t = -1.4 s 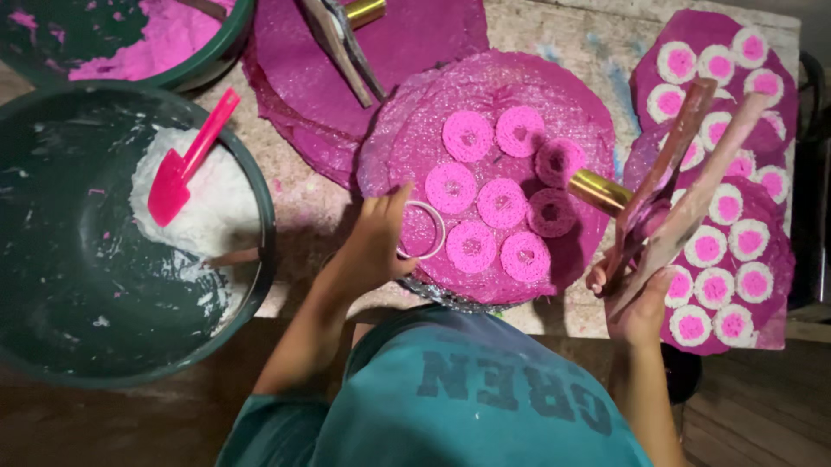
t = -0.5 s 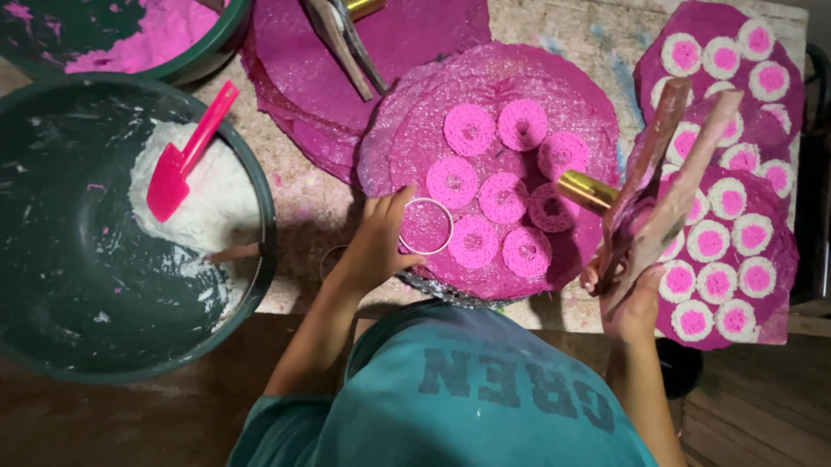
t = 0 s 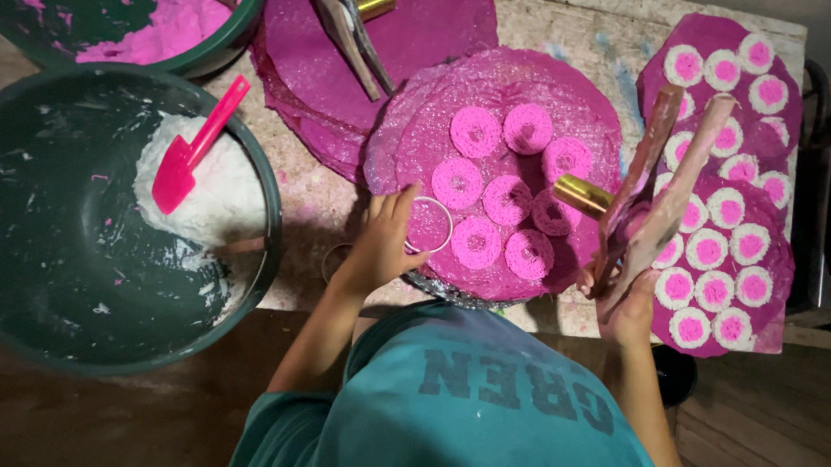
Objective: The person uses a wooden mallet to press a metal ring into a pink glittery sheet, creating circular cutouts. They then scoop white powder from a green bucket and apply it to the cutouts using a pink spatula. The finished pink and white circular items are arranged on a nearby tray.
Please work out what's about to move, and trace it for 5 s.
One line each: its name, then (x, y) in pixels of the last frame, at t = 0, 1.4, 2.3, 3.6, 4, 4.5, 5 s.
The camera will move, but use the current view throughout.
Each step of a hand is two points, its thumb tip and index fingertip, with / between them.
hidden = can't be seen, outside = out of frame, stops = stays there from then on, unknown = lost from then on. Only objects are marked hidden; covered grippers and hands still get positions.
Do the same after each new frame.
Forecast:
wooden press with brass nozzle and pink dough: (643, 208) (437, 190) (464, 163) (590, 203) (549, 137) outside outside
wooden press with brass nozzle and white dough: (348, 29) (348, 29) (348, 29) (348, 29) (348, 29) (348, 29) outside
white ring mold: (425, 224) (412, 228) (412, 228) (418, 217) (352, 200) (313, 260) (328, 265)
left hand: (429, 256)/(415, 184) (336, 144)/(351, 161) (366, 120)/(387, 120) (422, 252)/(402, 180) (371, 238)/(317, 176) (318, 270)/(258, 244) (324, 244)/(268, 201)
right hand: (663, 276)/(608, 251) (478, 189)/(501, 220) (519, 165)/(529, 191) (617, 252)/(566, 260) (576, 194)/(541, 209) outside (326, 30)/(351, 2)

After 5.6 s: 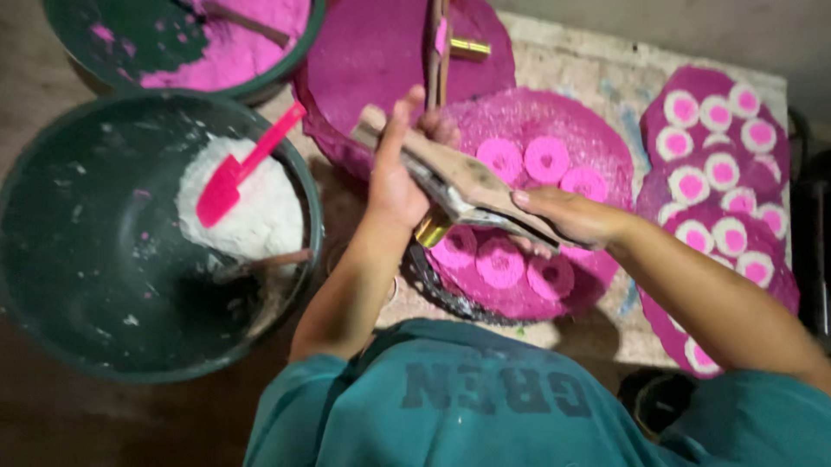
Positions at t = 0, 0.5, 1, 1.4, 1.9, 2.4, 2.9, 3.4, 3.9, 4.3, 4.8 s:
wooden press with brass nozzle and white dough: (461, 188) (496, 210) (513, 229) (465, 418) outside outside outside outside outside outside outside
wooden-handled knife: (273, 262) (273, 262) (273, 262) (273, 262) (273, 262) (282, 260) (291, 258) (301, 256) (265, 279) (193, 283) (174, 287)
left hand: (396, 114)/(417, 100) (433, 137)/(440, 161) (443, 136)/(439, 153) (456, 435)/(461, 409) (386, 419)/(400, 399) (161, 371)/(183, 351) (81, 329)/(36, 309) (88, 319)/(14, 299) (107, 306)/(15, 272) (180, 304)/(138, 249) (144, 300)/(111, 241)
right hand: (520, 185)/(513, 226) (524, 221)/(525, 233) (526, 215)/(512, 215) (571, 410)/(583, 319) outside/(522, 442) (201, 218)/(119, 210) (257, 228)/(226, 225) (315, 269)/(276, 270) (265, 298)/(219, 293) (182, 313)/(172, 300) (167, 313)/(140, 301)

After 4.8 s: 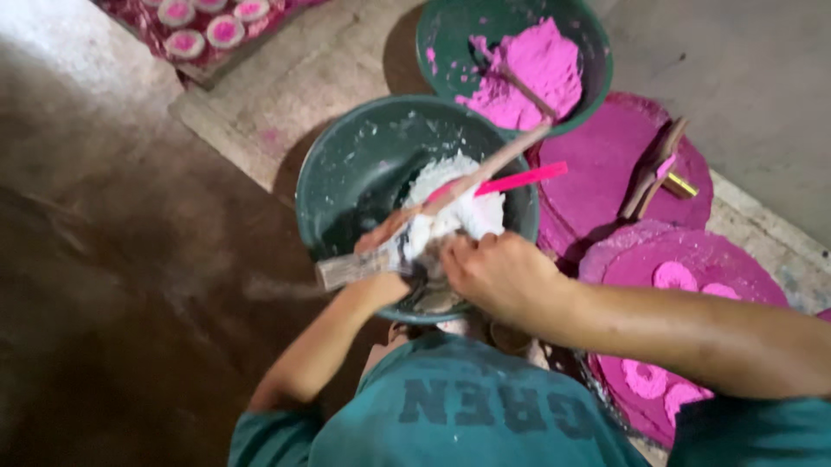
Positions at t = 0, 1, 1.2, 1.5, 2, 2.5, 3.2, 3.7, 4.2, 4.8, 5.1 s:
wooden press with brass nozzle and white dough: (403, 244) (369, 178) (377, 174) (383, 168) (410, 224) (400, 237) (371, 199) (372, 188) (367, 221) (395, 184) (414, 187)
wooden-handled knife: (441, 253) (435, 234) (471, 216) (445, 229) (439, 225) (467, 241) (424, 222) (427, 238) (506, 151) (460, 158) (456, 152)
left hand: (422, 250)/(437, 200) (394, 175)/(363, 134) (401, 180)/(384, 142) (403, 171)/(340, 116) (430, 234)/(428, 182) (419, 251)/(417, 203) (390, 210)/(371, 174) (397, 199)/(375, 161) (372, 267)/(379, 239) (432, 229)/(428, 214) (437, 245)/(440, 215)
right hand: (470, 271)/(459, 252) (455, 258)/(445, 223) (491, 238)/(477, 213) (461, 248)/(452, 221) (474, 248)/(468, 236) (530, 274)/(513, 250) (449, 259)/(427, 210) (449, 262)/(437, 233) (544, 174)/(522, 138) (480, 197)/(473, 178) (488, 183)/(473, 146)

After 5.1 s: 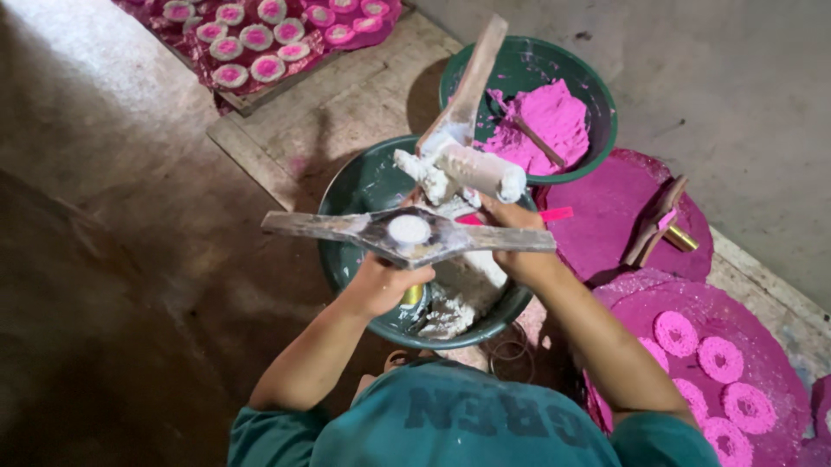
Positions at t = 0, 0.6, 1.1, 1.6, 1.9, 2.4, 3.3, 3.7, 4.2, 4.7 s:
wooden press with brass nozzle and white dough: (415, 221) (397, 224) (401, 201) (306, 198) (416, 273) (583, 410) outside outside (718, 445) (713, 400)
wooden-handled knife: (457, 195) (516, 202) (470, 193) (504, 238) (495, 261) (483, 293) stops
pink sheet with pink dough rounds: (695, 380) (695, 380) (695, 380) (695, 380) (695, 380) (695, 380) (695, 380) (674, 413) (746, 398) (746, 398)
black round perforated tray: hidden hidden hidden hidden (660, 407) (660, 407) (680, 418) (657, 405) (726, 383) (726, 383)
left hand: (432, 276)/(436, 248) (418, 234)/(393, 173) (430, 227)/(377, 159) (340, 225)/(336, 203) (408, 324)/(425, 318) (550, 415)/(572, 388) (618, 421)/(592, 360) (571, 364)/(575, 323) (705, 340)/(766, 322) (662, 289)/(685, 294)
right hand: (484, 224)/(471, 189) (546, 216)/(524, 219) (496, 222)/(491, 197) (512, 255)/(504, 243) (478, 292)/(484, 245) outside outside outside outside (772, 458)/(718, 464)

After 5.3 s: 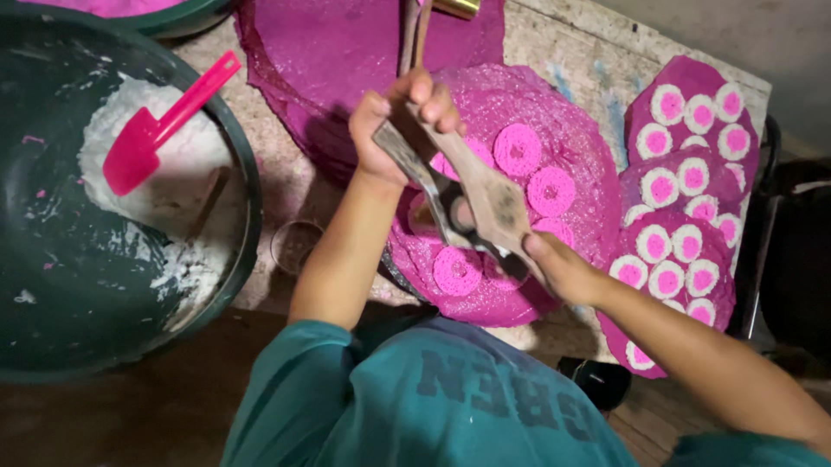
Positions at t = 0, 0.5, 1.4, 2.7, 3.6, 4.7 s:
wooden press with brass nozzle and white dough: (478, 208) (521, 243) (547, 195) (506, 138) (624, 186) (466, 193)
pink sheet with pink dough rounds: (504, 197) (504, 197) (504, 197) (504, 197) (482, 188) (485, 195)
black round perforated tray: (487, 195) (487, 195) (487, 195) hidden (471, 168) (476, 169)
left hand: (386, 97)/(415, 102) (442, 138)/(466, 147) (474, 84)/(500, 95) (433, 18)/(453, 35) (371, 143)/(377, 97) (360, 98)/(395, 130)
right hand: (527, 234)/(501, 257) (565, 273)/(537, 301) (590, 228)/(577, 259) (554, 167)/(537, 180) (667, 261)/(599, 211) (504, 213)/(503, 221)

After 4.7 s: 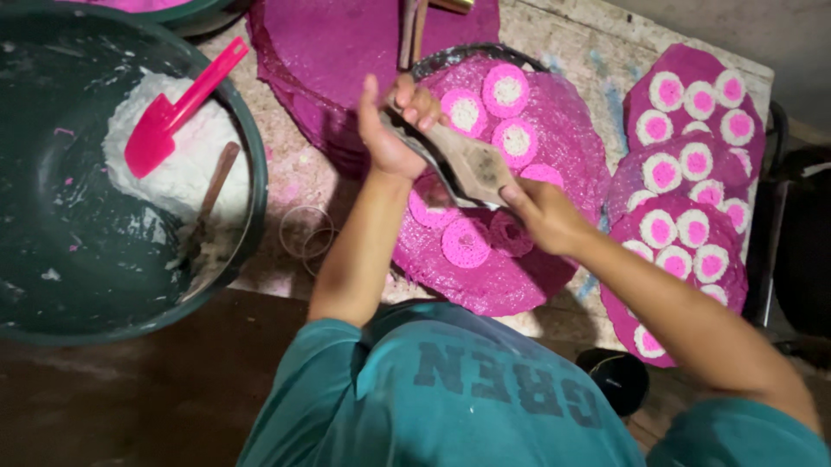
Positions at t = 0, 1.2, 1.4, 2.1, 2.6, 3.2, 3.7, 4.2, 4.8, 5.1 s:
wooden press with brass nozzle and white dough: (467, 169) (535, 204) (560, 205) (577, 182) (580, 168) (448, 35) (333, 45) (341, 64) stops
pink sheet with pink dough rounds: (496, 188) (496, 188) (496, 188) (496, 188) (496, 188) (496, 188) (496, 188) (484, 199) (507, 204) (574, 212)
left hand: (365, 76)/(398, 106) (467, 101)/(485, 127) (506, 106)/(516, 129) (545, 68)/(550, 96) (551, 60)/(554, 88) (330, 134)/(338, 92) (364, 251)/(364, 226) (377, 226)/(371, 195) (409, 222)/(413, 183) (477, 185)/(497, 133)
right hand: (506, 189)/(506, 202) (582, 232)/(571, 265) (608, 234)/(597, 254) (617, 208)/(596, 240) (620, 189)/(610, 206) (488, 77)/(464, 111) (327, 64)/(329, 75) (570, 163)/(586, 156) (596, 152)/(602, 147) (661, 148)/(666, 147)

